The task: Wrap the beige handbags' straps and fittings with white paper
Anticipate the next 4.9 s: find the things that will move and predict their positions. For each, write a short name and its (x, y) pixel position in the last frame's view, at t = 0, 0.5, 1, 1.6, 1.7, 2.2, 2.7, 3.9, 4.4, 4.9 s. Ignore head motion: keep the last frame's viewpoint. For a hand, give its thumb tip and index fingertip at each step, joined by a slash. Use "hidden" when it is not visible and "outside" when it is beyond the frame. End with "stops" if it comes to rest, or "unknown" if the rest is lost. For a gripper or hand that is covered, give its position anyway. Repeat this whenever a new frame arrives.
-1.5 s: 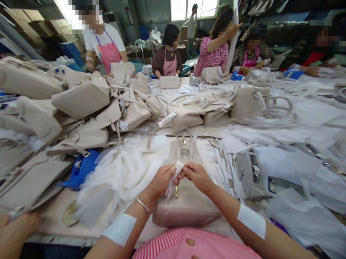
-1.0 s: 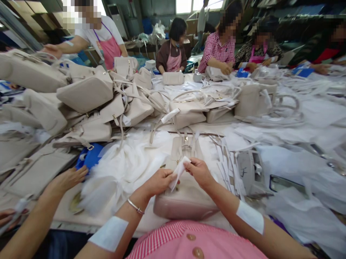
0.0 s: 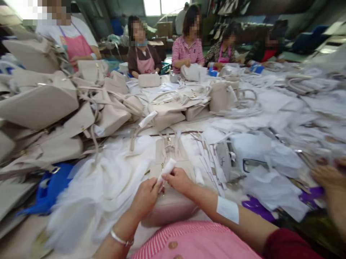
beige handbag with long straps: (171, 184) (177, 182) (176, 184) (170, 183) (169, 182) (170, 182) (168, 185) (174, 175) (169, 177) (162, 191)
small rolled white paper wrap: (167, 170) (164, 171) (164, 170) (170, 172) (171, 173) (169, 171) (164, 171) (154, 176) stops
left hand: (161, 181)/(162, 190) (165, 180)/(164, 187) (164, 181)/(162, 187) (160, 188)/(162, 189) (160, 188)/(162, 189) (160, 184)/(160, 188) (159, 180)/(164, 185) (165, 135)/(166, 138) (162, 151)/(165, 149) (173, 165)/(170, 168)
right hand: (163, 175)/(164, 177) (243, 166)/(243, 170) (244, 182)/(245, 187) (164, 182)/(166, 189) (163, 182)/(165, 188) (165, 186)/(161, 189) (161, 180)/(164, 184) unknown

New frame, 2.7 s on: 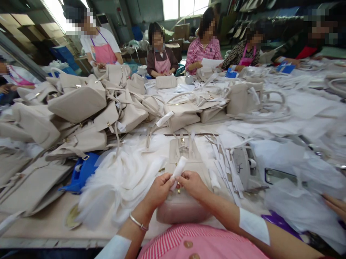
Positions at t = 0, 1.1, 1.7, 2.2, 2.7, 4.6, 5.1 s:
beige handbag with long straps: (184, 183) (188, 175) (185, 175) (180, 187) (185, 205) (205, 186) (213, 182)
small rolled white paper wrap: (178, 170) (169, 171) stops
left hand: (175, 177)/(179, 183) (180, 135)/(180, 138) (179, 149)/(182, 148) (189, 164)/(186, 167) (178, 141)/(176, 142) (192, 223)/(192, 230) unknown

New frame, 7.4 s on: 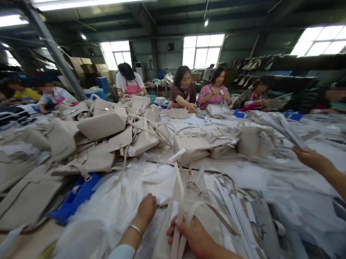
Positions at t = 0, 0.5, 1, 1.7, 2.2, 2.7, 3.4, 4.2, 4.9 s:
beige handbag with long straps: (194, 222) (204, 218) outside outside outside outside outside outside outside
long white paper strip: hidden hidden (140, 203) outside outside outside outside outside outside
left hand: (157, 206)/(156, 206) (155, 193)/(150, 198) (145, 190)/(143, 194) outside unknown
right hand: (178, 221)/(174, 224) (181, 220)/(178, 223) (181, 223)/(176, 227) (193, 196)/(187, 198) outside outside outside outside outside

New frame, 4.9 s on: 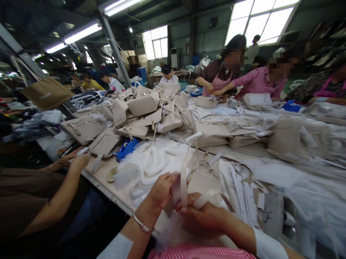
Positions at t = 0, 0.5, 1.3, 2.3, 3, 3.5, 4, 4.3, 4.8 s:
beige handbag with long straps: (202, 200) (199, 202) (192, 205) (185, 189) (204, 202) (205, 208) (202, 205) (204, 208) (203, 210)
long white paper strip: (175, 205) (174, 203) (160, 227) (166, 200) (174, 216) (173, 224) (171, 224) (169, 223) (168, 226)
left hand: (179, 173)/(184, 179) (174, 172)/(176, 173) (176, 185)/(178, 189) unknown
right hand: (183, 211)/(177, 213) (184, 217)/(177, 219) (174, 200)/(171, 204) (179, 178)/(177, 182) (188, 197)/(183, 198) (188, 204)/(182, 206) (184, 207)/(180, 211) (189, 200)/(184, 201) (201, 174)/(197, 174)

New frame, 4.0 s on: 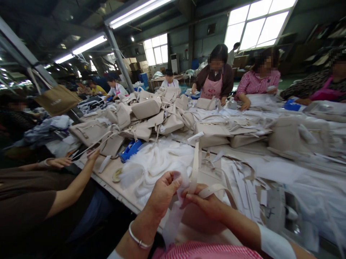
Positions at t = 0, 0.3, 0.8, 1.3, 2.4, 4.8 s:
beige handbag with long straps: (203, 194) (206, 197) (204, 195) (204, 195) (204, 196) (220, 193)
long white paper strip: (176, 210) (174, 211) (173, 214) (175, 215) (175, 215) (196, 203)
left hand: (183, 179)/(182, 176) (180, 178)/(181, 183) (186, 188)/(186, 193) (187, 192)/(185, 201) (189, 194)/(186, 202) (198, 192)/(198, 192)
right hand: (187, 196)/(183, 200) (191, 190)/(187, 191) (202, 165)/(198, 166) (200, 164)/(196, 165) (198, 166)/(195, 168) (219, 184)/(215, 189)

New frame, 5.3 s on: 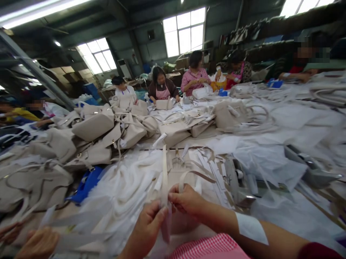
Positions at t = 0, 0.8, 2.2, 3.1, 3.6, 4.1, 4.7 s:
beige handbag with long straps: (183, 196) (181, 195) (176, 202) (173, 204) (173, 201) (180, 200) (177, 203)
long white paper strip: (166, 224) (160, 213) (155, 238) (156, 246) (157, 242) (163, 232) (163, 226)
left hand: (166, 206)/(171, 205) (165, 202)/(168, 206) (163, 203)/(164, 211) (169, 213)/(164, 224) (167, 211)/(164, 226) (167, 209)/(160, 226) (162, 208)/(163, 224)
right hand: (168, 193)/(172, 198) (169, 194)/(172, 200) (175, 170)/(174, 179) (171, 182)/(169, 189) (169, 184)/(168, 191) (175, 165)/(166, 178) (170, 177)/(159, 184)

